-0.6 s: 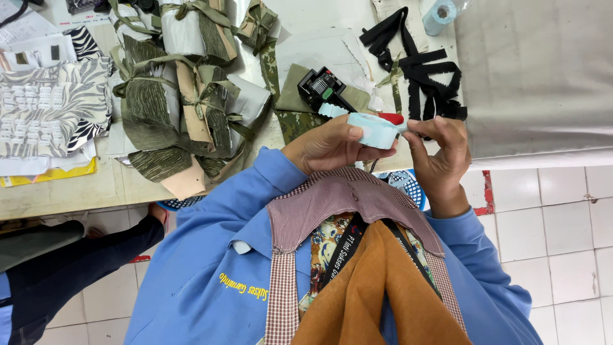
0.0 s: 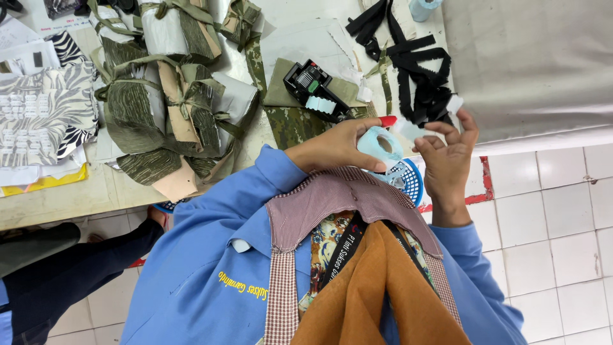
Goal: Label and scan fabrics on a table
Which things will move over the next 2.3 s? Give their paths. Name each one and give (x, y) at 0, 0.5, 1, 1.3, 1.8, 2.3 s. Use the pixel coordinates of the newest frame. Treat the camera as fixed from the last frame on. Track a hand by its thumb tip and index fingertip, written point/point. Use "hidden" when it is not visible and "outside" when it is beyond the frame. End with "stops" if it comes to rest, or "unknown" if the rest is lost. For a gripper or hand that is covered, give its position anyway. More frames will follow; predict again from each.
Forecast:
light blue label roll: (380, 147) (395, 143) (368, 137) (353, 135) (360, 133) (358, 137)
small white sticker: (455, 103) (469, 113) (446, 98) (397, 152) (379, 148) (382, 139)
left hand: (382, 171)/(392, 134) (395, 154)/(402, 121) (355, 151)/(360, 143) (334, 147)/(339, 146) (343, 151)/(340, 149) (339, 140)/(345, 141)
right hand: (417, 141)/(460, 113) (439, 160)/(474, 125) (376, 148)/(448, 114) (398, 142)/(407, 142) (377, 143)/(391, 141) (377, 149)/(401, 108)

